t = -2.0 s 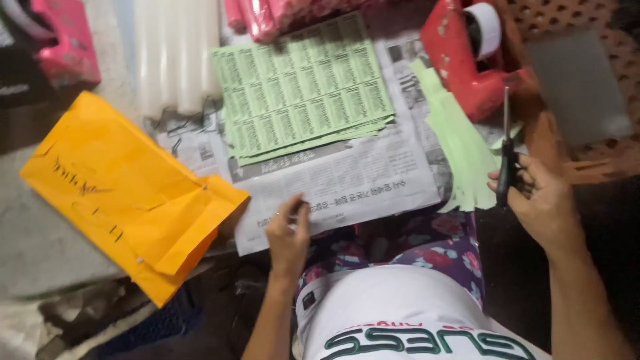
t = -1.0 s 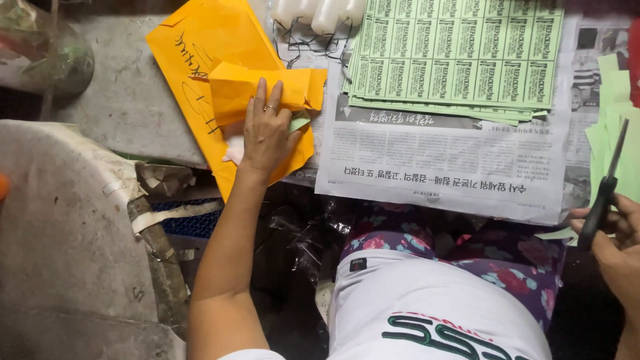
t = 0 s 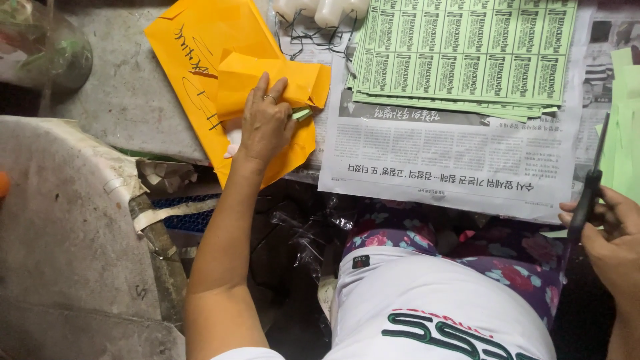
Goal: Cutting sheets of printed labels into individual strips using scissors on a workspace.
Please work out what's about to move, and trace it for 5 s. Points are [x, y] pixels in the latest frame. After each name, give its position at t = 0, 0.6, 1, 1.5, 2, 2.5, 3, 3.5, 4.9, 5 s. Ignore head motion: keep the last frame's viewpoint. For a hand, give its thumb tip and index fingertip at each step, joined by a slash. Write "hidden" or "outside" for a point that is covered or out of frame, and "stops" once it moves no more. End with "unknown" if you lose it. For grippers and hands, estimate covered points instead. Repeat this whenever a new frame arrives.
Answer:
black-handled scissors: [592, 182] [590, 184] [589, 184] [562, 188] [505, 181] [563, 164] [565, 168] outside [627, 161] outside
green printed label sheet: [300, 114] [300, 113] [300, 112] [302, 124] [383, 175] [442, 171] [448, 179] [479, 130] [456, 170] [452, 169]
left hand: [295, 120]/[284, 125] [292, 120]/[285, 118] [286, 116]/[281, 118] [310, 143]/[310, 142] [472, 143]/[476, 148] [492, 162]/[490, 137] [354, 211]/[355, 206] [365, 170]/[368, 168] [380, 180]/[375, 182] [377, 181]/[373, 181]
right hand: [563, 216]/[586, 184] [563, 218]/[586, 185] [562, 217]/[582, 186] [542, 226]/[555, 190] [474, 211]/[506, 177] [532, 191]/[567, 167] [542, 199]/[562, 172] [617, 173]/outside [605, 198]/[619, 170] [626, 216]/[627, 186]

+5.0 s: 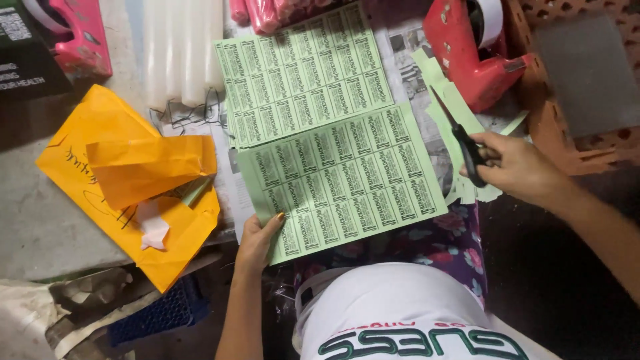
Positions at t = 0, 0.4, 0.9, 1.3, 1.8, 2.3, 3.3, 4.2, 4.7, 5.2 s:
black-handled scissors: [461, 136] [517, 203] [490, 176] [487, 172] [485, 173] [480, 176] [498, 165] [494, 148] [490, 145] [484, 132]
green printed label sheet: [342, 182] [321, 144] [339, 120] [343, 120] [345, 121] [341, 126] [372, 150] [381, 162] [380, 162] [381, 167]
left hand: [284, 216]/[282, 217] [266, 196]/[261, 192] [283, 176]/[281, 169] [287, 175]/[284, 174] [290, 176]/[291, 176] [288, 180]/[288, 179] [307, 195]/[307, 190] [311, 203]/[313, 199] stops
right hand: [466, 171]/[459, 148] [538, 231]/[521, 202] [536, 189]/[477, 183] [525, 186]/[474, 178] [499, 198]/[476, 179] [487, 207]/[473, 190] [504, 186]/[482, 187] [507, 172]/[474, 167] [500, 170]/[472, 165] [494, 153]/[469, 151]

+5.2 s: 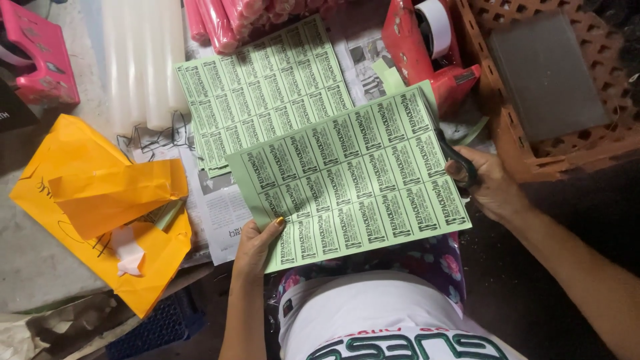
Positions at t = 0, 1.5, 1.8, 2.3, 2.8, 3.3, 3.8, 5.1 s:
black-handled scissors: [443, 143] [345, 59] [361, 108] [353, 131] [406, 172] [400, 195] [437, 202] [446, 177]
green printed label sheet: [350, 180] [282, 150] [294, 161] [297, 172] [274, 185] [264, 187] [269, 158] [306, 140]
left hand: [283, 223]/[283, 218] [58, 207]/[136, 163] [209, 256]/[258, 220] [290, 227]/[289, 225] [255, 241]/[247, 248] [242, 238]/[235, 245] [230, 220]/[184, 211] [256, 196]/[240, 191]
right hand: [451, 165]/[432, 161] [338, 105]/[338, 80] [324, 123]/[343, 115] [331, 153]/[351, 145] [408, 205]/[405, 182] [408, 226]/[400, 205] [448, 230]/[435, 212] [459, 201]/[437, 184]

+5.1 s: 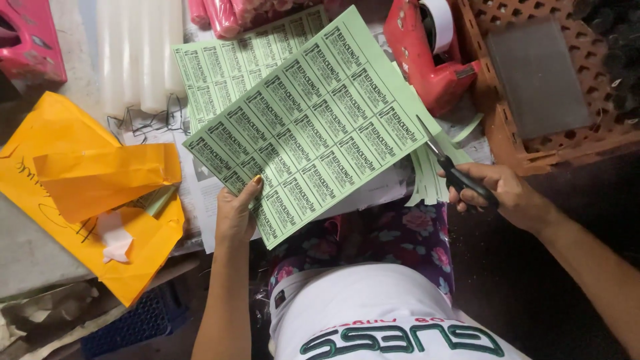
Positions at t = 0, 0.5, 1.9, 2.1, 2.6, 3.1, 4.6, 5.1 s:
black-handled scissors: [450, 168] [449, 167] [450, 169] [449, 169] [453, 166] [451, 161] [438, 133] [447, 119]
green printed label sheet: [310, 130] [313, 134] [322, 147] [323, 147] [336, 160] [346, 172] [357, 182] [312, 145]
left hand: [259, 183]/[241, 178] [262, 185]/[238, 184] [272, 190]/[264, 194] [272, 189]/[264, 196] [282, 200]/[280, 203] [287, 208]/[282, 211] [295, 212]/[292, 212] [261, 171]/[259, 178]
right hand: [462, 191]/[440, 175] [460, 189]/[441, 178] [453, 197]/[440, 184] [451, 201]/[443, 184] [458, 188]/[445, 187] [463, 184]/[437, 176] [431, 147]/[429, 151] [441, 145]/[439, 129]

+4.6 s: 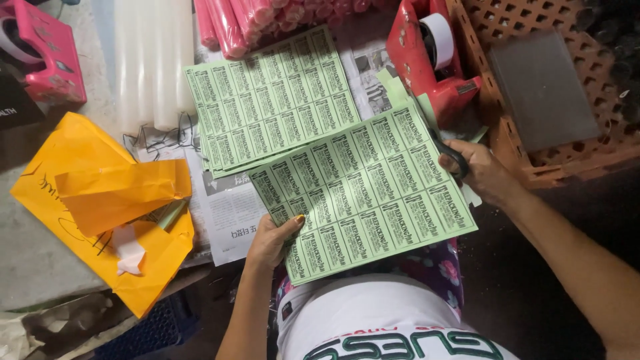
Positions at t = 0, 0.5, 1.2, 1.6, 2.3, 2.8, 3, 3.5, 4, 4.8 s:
black-handled scissors: [440, 145] [449, 130] [419, 179] [390, 186] [381, 191] [378, 192] [376, 192] [366, 197] [334, 194] [378, 166]
green printed label sheet: [362, 192] [316, 157] [277, 98] [260, 101] stops
green printed label sheet: hidden hidden hidden hidden [172, 207] [174, 205] [169, 207] [165, 211] [225, 235] [304, 206]
left hand: [300, 223]/[298, 222] [267, 183]/[265, 190] [224, 108]/[214, 108] [214, 206]/[214, 202] [164, 216]/[162, 221] [164, 216]/[161, 219] [157, 215]/[156, 225] [151, 226]/[157, 228] [281, 190]/[281, 193] [279, 209]/[273, 206]
right hand: [434, 158]/[432, 163] [444, 156]/[442, 141] [406, 216]/[412, 188] [388, 221]/[390, 196] [382, 227]/[381, 198] [381, 229]/[380, 202] [378, 231]/[377, 200] [366, 234]/[366, 202] [324, 228]/[333, 196] [372, 196]/[384, 166]

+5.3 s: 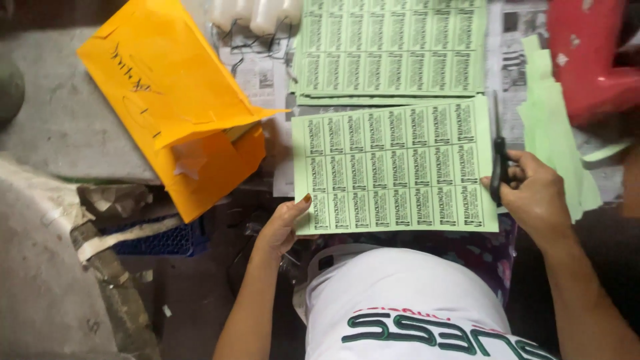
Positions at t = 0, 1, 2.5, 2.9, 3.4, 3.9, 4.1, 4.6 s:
black-handled scissors: [498, 153] [602, 204] [563, 207] [549, 208] [565, 204] [586, 204] [589, 203] [586, 196]
green printed label sheet: [395, 167] [388, 135] [401, 107] [400, 112] [419, 124] [424, 139] [432, 143] [428, 146]
left hand: [309, 197]/[314, 205] [323, 178]/[319, 178] [329, 161]/[303, 165] [330, 162]/[301, 168] [346, 168]/[345, 165] [347, 174]/[347, 158] [354, 178]/[356, 162] [350, 179]/[350, 168]
right hand: [483, 182]/[499, 155] [601, 239]/[586, 215] [573, 241]/[542, 208] [546, 245]/[535, 218] [562, 239]/[545, 220] [593, 235]/[561, 228] [599, 231]/[555, 207] [602, 232]/[556, 214]

